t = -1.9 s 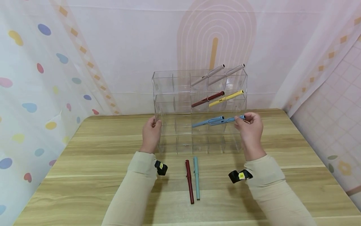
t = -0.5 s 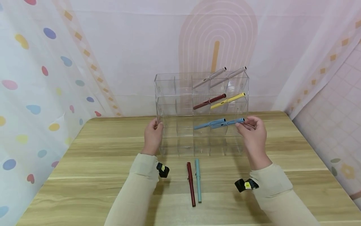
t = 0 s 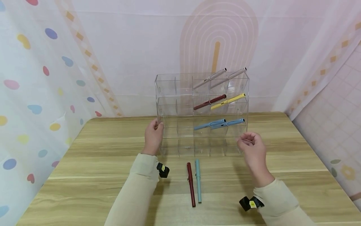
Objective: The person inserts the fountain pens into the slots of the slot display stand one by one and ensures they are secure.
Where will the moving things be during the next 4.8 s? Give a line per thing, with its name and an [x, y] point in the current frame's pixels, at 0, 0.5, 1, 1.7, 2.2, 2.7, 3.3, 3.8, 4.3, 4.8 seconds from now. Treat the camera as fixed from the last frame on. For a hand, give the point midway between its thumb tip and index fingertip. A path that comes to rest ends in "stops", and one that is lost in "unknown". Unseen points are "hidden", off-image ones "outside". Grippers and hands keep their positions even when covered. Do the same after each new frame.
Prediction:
light teal fountain pen: [199, 181] [199, 181] [199, 181] [199, 181] [198, 180] [200, 180] [200, 181] [202, 180] [202, 173] [209, 158]
right hand: [231, 137] [215, 149] [200, 158] [188, 162] [186, 164] [187, 163] [187, 163] [190, 160] [198, 151] [208, 142]

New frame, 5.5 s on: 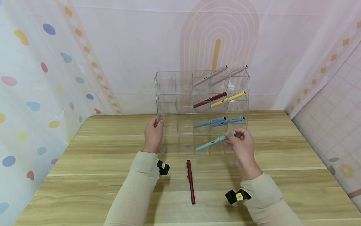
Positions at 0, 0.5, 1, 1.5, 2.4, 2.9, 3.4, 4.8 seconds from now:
right hand: [221, 132] [222, 131] [218, 134] [214, 137] [211, 139] [212, 139] [209, 152] [180, 163]

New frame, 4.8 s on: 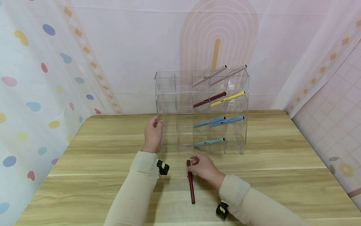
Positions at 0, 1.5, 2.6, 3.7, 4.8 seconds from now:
dark red fountain pen: [191, 181] [192, 182] [199, 177] [234, 151] [242, 136]
right hand: [180, 163] [179, 166] [190, 156] [234, 135] [245, 130]

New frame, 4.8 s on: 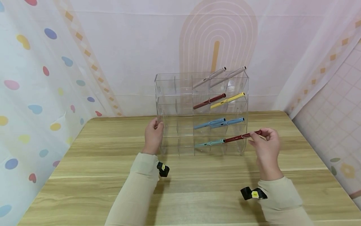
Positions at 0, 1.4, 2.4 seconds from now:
dark red fountain pen: [243, 137] [231, 142] [228, 143]
right hand: [245, 131] [230, 138] [228, 140]

